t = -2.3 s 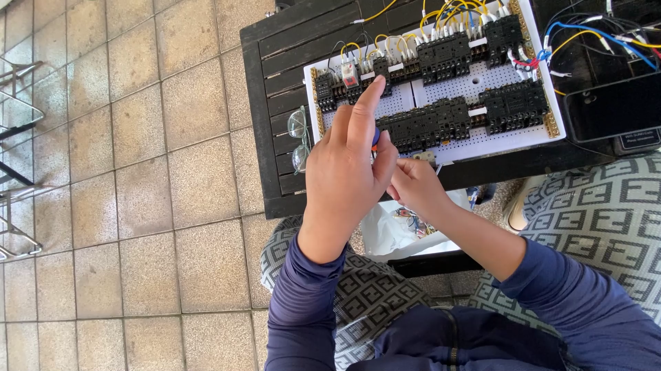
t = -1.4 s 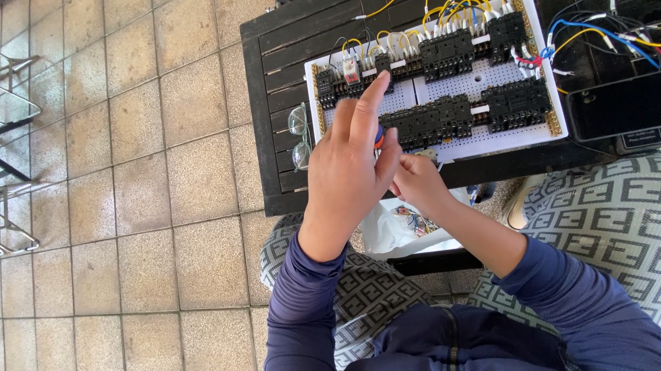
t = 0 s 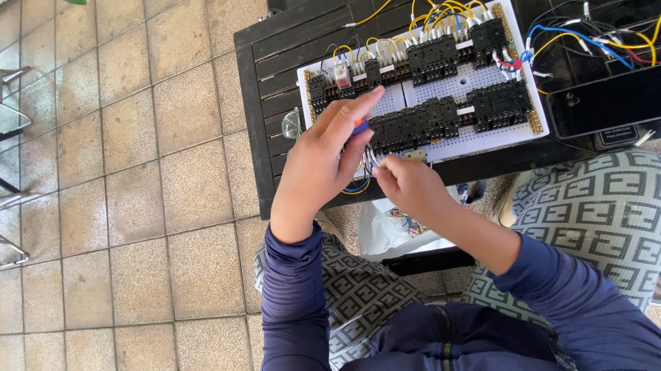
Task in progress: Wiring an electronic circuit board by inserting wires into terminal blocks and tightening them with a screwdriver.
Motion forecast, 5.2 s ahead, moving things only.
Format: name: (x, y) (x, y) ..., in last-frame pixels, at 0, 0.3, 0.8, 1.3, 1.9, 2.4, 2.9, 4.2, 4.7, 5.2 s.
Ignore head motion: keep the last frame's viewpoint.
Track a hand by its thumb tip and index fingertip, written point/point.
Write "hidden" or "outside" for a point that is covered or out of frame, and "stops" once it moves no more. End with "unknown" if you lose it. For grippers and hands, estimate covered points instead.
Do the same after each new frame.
blue and orange screwdriver: (360, 128) (356, 123) (367, 130) (378, 131) (395, 141) (398, 137) (397, 135) (399, 137) (393, 134) (402, 138)
white wire: (373, 162) (397, 174) (419, 155) (406, 191) (399, 198) (400, 197) (402, 195) hidden hidden (388, 194)
left hand: (365, 132)/(379, 92) (365, 127)/(369, 90) (372, 130)/(380, 94) (379, 132)/(392, 99) (422, 133)/(394, 122) (400, 136)/(405, 90) (396, 140)/(405, 89) (396, 143)/(407, 92) (382, 142)/(403, 92) (392, 141)/(419, 108)
right hand: (378, 170)/(390, 183) (423, 187)/(428, 195) (475, 147)/(480, 143) (416, 155)/(413, 161) (403, 168)/(408, 178) (403, 170)/(408, 177) (402, 166)/(403, 173) (404, 168)/(408, 172) (398, 162)/(406, 172) (403, 160)/(407, 172)

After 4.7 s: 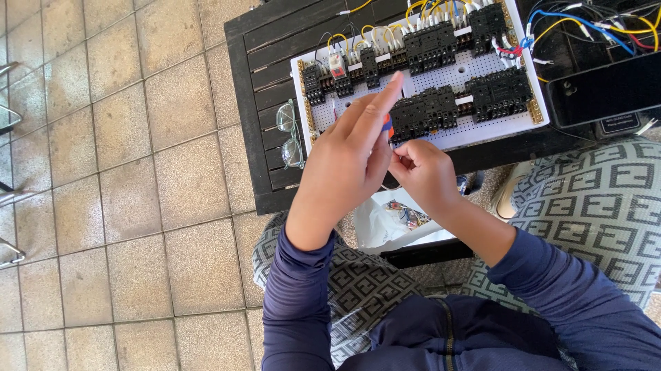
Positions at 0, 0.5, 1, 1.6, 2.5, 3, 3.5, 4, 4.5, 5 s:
blue and orange screwdriver: (388, 126) (398, 130) (398, 130) (398, 130) (364, 115) (347, 113) (349, 115) (340, 112) (344, 116) (348, 114)
white wire: hidden (385, 187) (380, 183) (382, 186) (379, 179) (368, 164) (367, 164) (369, 159) (393, 188) (393, 188)
left hand: (377, 134)/(398, 81) (388, 134)/(415, 98) (395, 128)/(408, 100) (385, 135)/(412, 100) (365, 116)/(355, 70) (346, 113)/(347, 69) (348, 116)/(351, 72) (335, 113)/(341, 68) (335, 123)/(349, 85) (349, 121)/(354, 83)
right hand: (393, 154)/(402, 165) (399, 153)/(403, 164) (398, 153)/(402, 164) (398, 153)/(402, 162) (382, 189)/(382, 163) (377, 181)/(365, 171) (375, 182)/(364, 170) (378, 182)/(366, 170) (594, 34)/(590, 17) (577, 37)/(587, 35)

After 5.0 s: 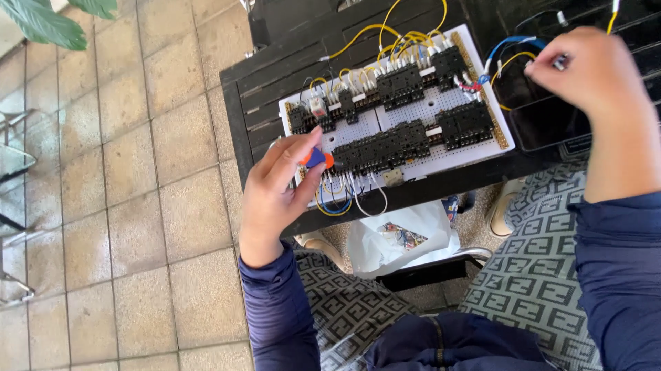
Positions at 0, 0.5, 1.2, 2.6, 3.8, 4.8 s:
blue and orange screwdriver: (317, 158) (315, 163) (328, 169) (329, 163) (336, 161) (335, 165)
blue wire: (522, 39) (522, 39) (522, 39) (522, 39) outside (548, 21)
black wire with white ends: (537, 15) (558, 16) (583, 26) outside hidden hidden
left hand: (320, 163)/(318, 132) (317, 168)/(312, 139) (322, 175)/(336, 146) (333, 161)/(318, 119) (343, 161)/(332, 114) (341, 166)/(330, 117)
right hand: (530, 71)/(539, 68) (583, 27)/(585, 30) outside/(645, 10) outside outside (569, 45)/(580, 17)

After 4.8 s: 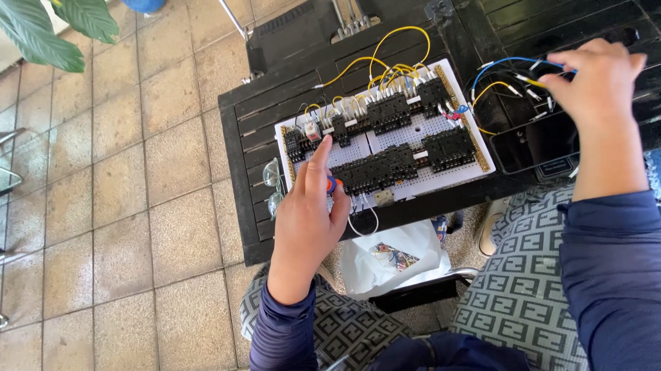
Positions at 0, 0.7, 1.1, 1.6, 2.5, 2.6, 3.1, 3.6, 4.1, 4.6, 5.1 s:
blue and orange screwdriver: (332, 185) (332, 188) (331, 187) (322, 182) (325, 182) (323, 181) (328, 183) (322, 191) (325, 189) (320, 186) (315, 190)
black wire with white ends: hidden hidden hidden (537, 62) (518, 64) (511, 65) (478, 56) (435, 119) (425, 128) (440, 116) (423, 222)
left hand: (337, 187)/(327, 141) (339, 192)/(324, 140) (352, 182)/(315, 148) (330, 181)/(317, 149) (333, 183)/(319, 146) (331, 182)/(315, 146) (335, 186)/(321, 145) (329, 185)/(319, 157) (337, 181)/(312, 148) (323, 189)/(301, 145) (331, 177)/(305, 154)
right hand: (543, 78)/(551, 55) (519, 97)/(530, 91) (522, 93)/(530, 85) (567, 34)/(572, 38) (525, 50)/(526, 51) (541, 45)/(533, 50) (509, 70)/(524, 75) (483, 119)/(475, 94) (415, 135)/(413, 130) (426, 115)/(426, 114) (357, 205)/(360, 206)

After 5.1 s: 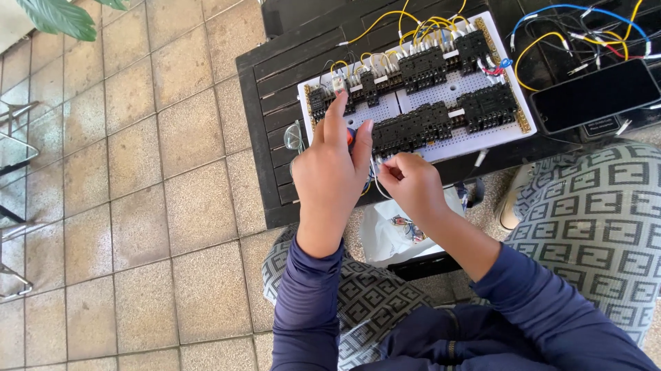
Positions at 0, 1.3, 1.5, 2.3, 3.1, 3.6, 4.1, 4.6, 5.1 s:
blue and orange screwdriver: (351, 137) (359, 141) (358, 141) (371, 139) (366, 133) (363, 129) (360, 133) (355, 124) (356, 119)
black wire with white ends: (454, 182) (441, 198) (440, 199) (440, 196) (440, 195) (438, 196) (438, 196) (409, 182) (423, 162)
left hand: (369, 122)/(342, 96) (366, 141)/(346, 95) (366, 138)/(345, 94) (388, 134)/(389, 99) (380, 128)/(375, 101) (372, 132)/(374, 97) (361, 129)/(366, 91) (361, 122)/(364, 85) (363, 123)/(359, 89)
right hand: (384, 165)/(388, 166) (377, 163)/(382, 173) (377, 162)/(382, 172) (382, 161)/(385, 167) (378, 160)/(381, 163) (377, 160)/(381, 164) (377, 160)/(379, 163) (402, 191)/(399, 188) (479, 129)/(475, 123)

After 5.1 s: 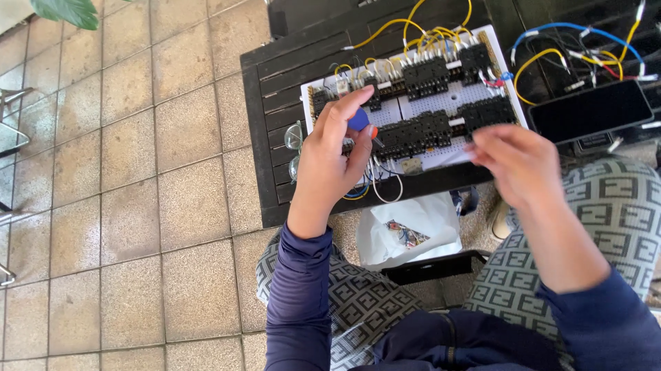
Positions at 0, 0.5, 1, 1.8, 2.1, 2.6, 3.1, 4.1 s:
blue and orange screwdriver: (362, 124) (381, 134) (385, 132) hidden hidden (401, 145) hidden hidden
black wire with white ends: (423, 170) (404, 207) (407, 204) (397, 209) stops
left hand: (368, 128)/(367, 94) (385, 140)/(397, 111) (386, 137)/(399, 107) (392, 144)/(400, 103) (396, 145)/(409, 101) (415, 142)/(400, 94) (414, 137)/(401, 118) (414, 133)/(400, 117)
right hand: (479, 140)/(476, 134) (413, 175)/(413, 156) (423, 177)/(426, 159) (402, 171)/(406, 175) (402, 172)/(406, 180) (403, 175)/(407, 184) (401, 170)/(406, 182) (400, 169)/(407, 180)

